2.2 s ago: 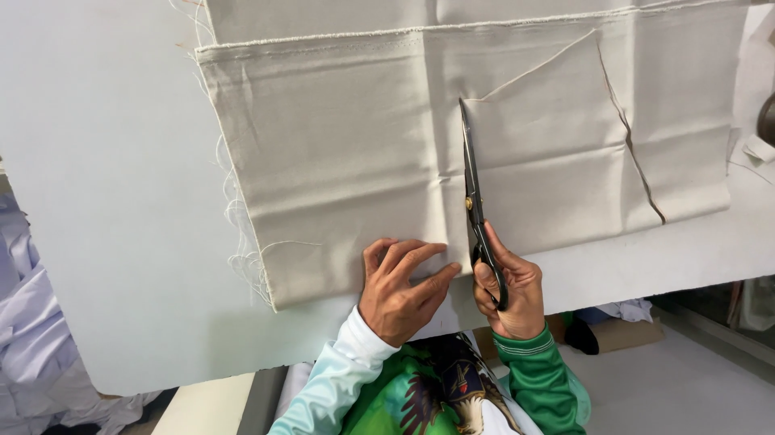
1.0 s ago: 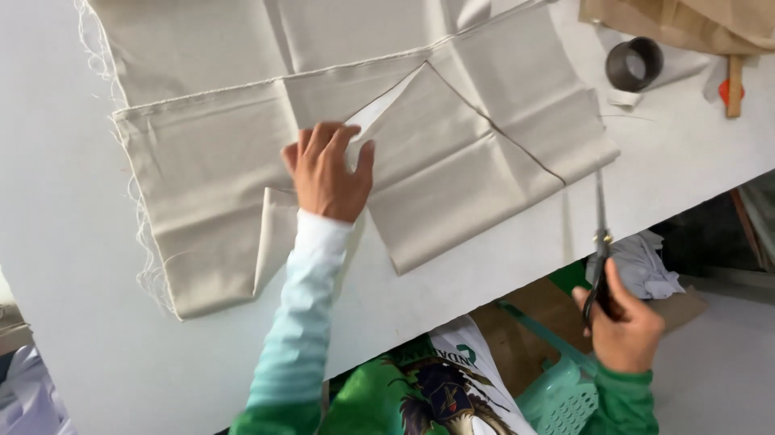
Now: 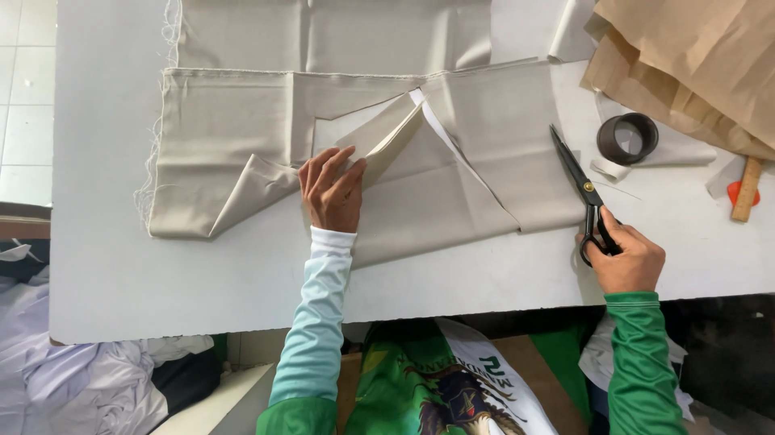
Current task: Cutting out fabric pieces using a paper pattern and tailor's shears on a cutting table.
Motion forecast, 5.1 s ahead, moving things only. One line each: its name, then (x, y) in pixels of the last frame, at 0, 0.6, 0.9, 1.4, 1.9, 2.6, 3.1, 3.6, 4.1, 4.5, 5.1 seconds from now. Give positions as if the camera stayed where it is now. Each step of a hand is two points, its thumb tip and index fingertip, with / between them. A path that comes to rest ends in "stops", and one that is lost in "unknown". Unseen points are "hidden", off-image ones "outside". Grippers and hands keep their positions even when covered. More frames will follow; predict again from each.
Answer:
beige sleeve-shaped fabric piece: (418, 193) (394, 202) (433, 235) (395, 243) (374, 224) (374, 224) (374, 224) (374, 224) (374, 224) (374, 224) (373, 214)
orange tailor's chalk: (740, 193) (740, 193) (740, 193) (740, 193) (740, 193) (727, 189) (772, 207) (608, 255) (494, 276) (480, 271) (578, 290)
wooden ruler: (747, 190) (747, 190) (747, 190) (747, 190) (747, 190) (722, 182) (752, 192) (734, 193) stops
left hand: (352, 159)/(364, 166) (439, 268)/(442, 268) (441, 211)/(422, 176) (307, 222)/(285, 224) (430, 248)/(407, 219) (439, 274)/(424, 245) (474, 278)/(472, 239) (479, 290)/(481, 239) (479, 287)/(476, 239) (477, 288)/(476, 239) (476, 248)/(509, 251)
right hand: (587, 234)/(604, 210) (534, 259)/(473, 260) (503, 292)/(516, 281) (493, 274)/(519, 249) outside (718, 198)/(741, 175) (737, 201)/(746, 201) (608, 253)/(604, 263) (494, 280)/(511, 297) (488, 277)/(498, 279) (571, 287)/(573, 298)

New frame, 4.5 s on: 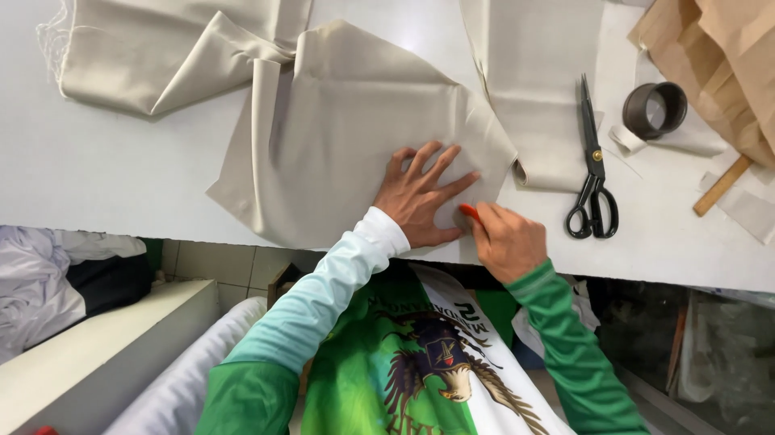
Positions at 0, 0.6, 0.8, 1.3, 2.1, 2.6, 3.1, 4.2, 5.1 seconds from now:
beige sleeve-shaped fabric piece: (357, 139) (356, 130) (363, 132) (349, 132) (354, 132) (354, 132) (354, 132) (359, 151) (355, 155)
orange tailor's chalk: (470, 213) (557, 251) (557, 253) (500, 228) (457, 239) (444, 207) (438, 195) (466, 220) hidden
left hand: (459, 232)/(472, 178) (463, 190)/(497, 200) (467, 183)/(477, 190) (394, 197)/(426, 187) (431, 220)/(461, 187) (421, 220)/(466, 155) (419, 226)/(462, 146) (285, 155)/(260, 135) (204, 153)/(203, 166)
right hand: (474, 222)/(483, 225) (548, 247)/(546, 259) (546, 248)/(547, 261) (494, 232)/(495, 247) (449, 243)/(447, 268) (444, 211)/(445, 241) (436, 203)/(447, 213) (450, 213)/(465, 207) (486, 206)/(505, 223)

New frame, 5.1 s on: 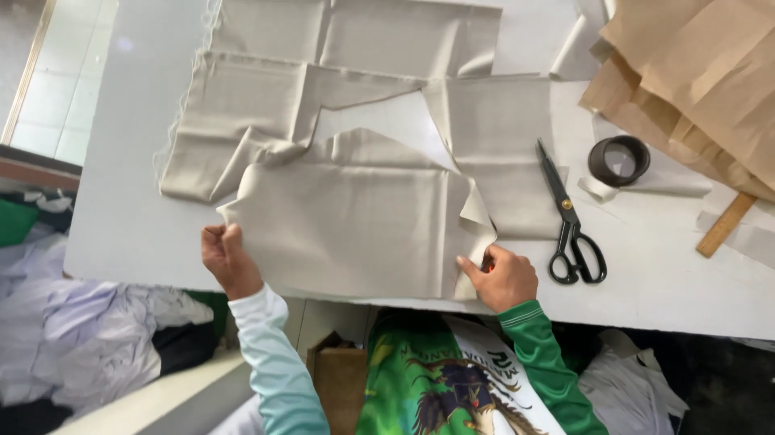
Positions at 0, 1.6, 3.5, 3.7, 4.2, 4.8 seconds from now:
beige sleeve-shaped fabric piece: (357, 224) (566, 242) outside hidden hidden hidden
left hand: (235, 227)/(234, 236) (623, 243)/(604, 204) (694, 290)/(701, 273) outside/(772, 269) outside/(761, 283) (500, 225)/(501, 204)
right hand: (461, 258)/(484, 274) (735, 283)/(694, 248) outside unknown

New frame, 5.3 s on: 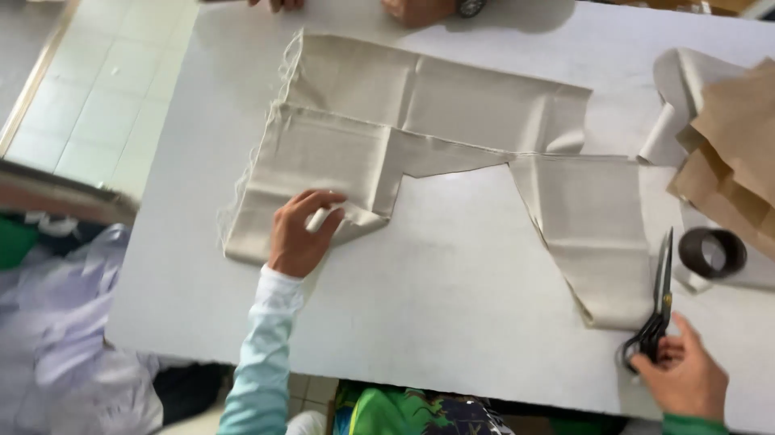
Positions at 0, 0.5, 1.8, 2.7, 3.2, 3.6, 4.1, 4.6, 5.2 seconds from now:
black tailor's shears: (662, 304) (526, 305) (383, 185) (388, 170) (492, 329) (720, 423) outside outside (727, 289)
large beige fabric with frayed edge: (381, 145) (411, 155) (401, 169) (400, 166) (382, 120) (416, 134) (444, 150) (520, 161) (436, 168)
left hand: (340, 211)/(343, 201) (456, 160)/(455, 151) (464, 148)/(461, 141) (464, 147)/(463, 139) (489, 107)/(518, 101) (578, 247)/(567, 187) (587, 268)/(610, 270) outside (393, 406)/(383, 369)
right hand: (635, 355)/(679, 318) (532, 365)/(548, 335) (366, 242)/(394, 218) (371, 224)/(398, 199) (455, 388)/(479, 358) outside outside (771, 374)/outside (748, 347)/(737, 298)

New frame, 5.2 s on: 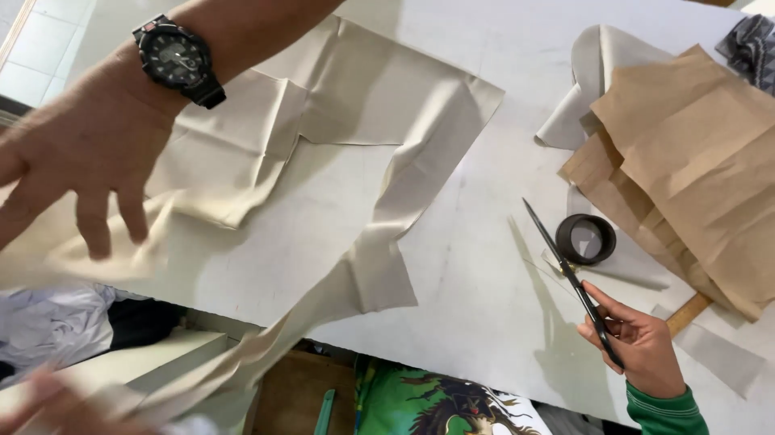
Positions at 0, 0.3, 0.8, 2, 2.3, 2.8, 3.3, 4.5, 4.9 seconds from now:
black tailor's shears: (569, 272) (564, 265) (568, 239) (548, 225) (543, 235) stops
large beige fabric with frayed edge: (303, 121) (304, 127) (299, 126) (301, 111) (351, 88) (331, 123) (291, 118) (361, 103) (384, 115)
left hand: (193, 334)/(188, 299) (430, 250)/(417, 217) (512, 218)/(502, 196) (235, 207)/(241, 201) (329, 133)/(328, 87) (347, 45)/(342, 9) (149, 319)/(163, 304) (246, 102)/(236, 91) (239, 156)/(209, 109)
right hand: (582, 330)/(587, 284) (583, 320)/(582, 273) (567, 297)/(587, 257) (539, 276)/(551, 248) (454, 246)/(470, 233) (256, 335)/(244, 266) (232, 346)/(228, 341) (343, 93)/(372, 103) (384, 90)/(395, 70)

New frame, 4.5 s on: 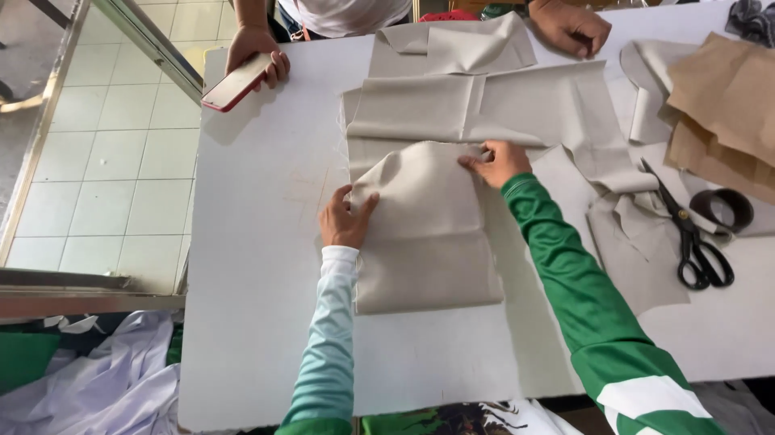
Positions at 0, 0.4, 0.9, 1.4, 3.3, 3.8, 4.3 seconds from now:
large beige fabric with frayed edge: (454, 163) (455, 167) (438, 174) (458, 161) stops
brown paper pattern: (727, 115) (727, 115) (727, 115) (727, 115) outside outside (724, 287)
left hand: (376, 195)/(352, 188) (413, 244)/(373, 210) (416, 304)/(383, 262) (394, 274)/(357, 240) outside outside (688, 374)/(671, 361)
right hand: (460, 159)/(479, 160) (472, 146)/(475, 126) (439, 168)/(453, 160) (458, 208)/(466, 181) outside unknown

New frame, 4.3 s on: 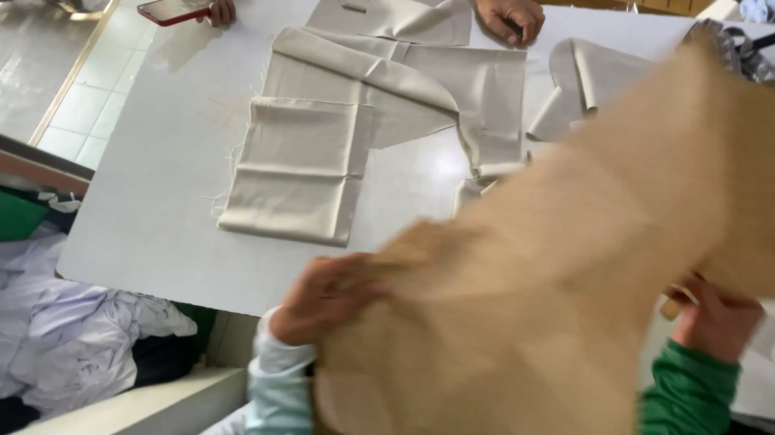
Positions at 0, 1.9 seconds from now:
brown paper pattern: (545, 278) (165, 197)
right hand: (669, 295)/(678, 282) (403, 253)/(409, 252)

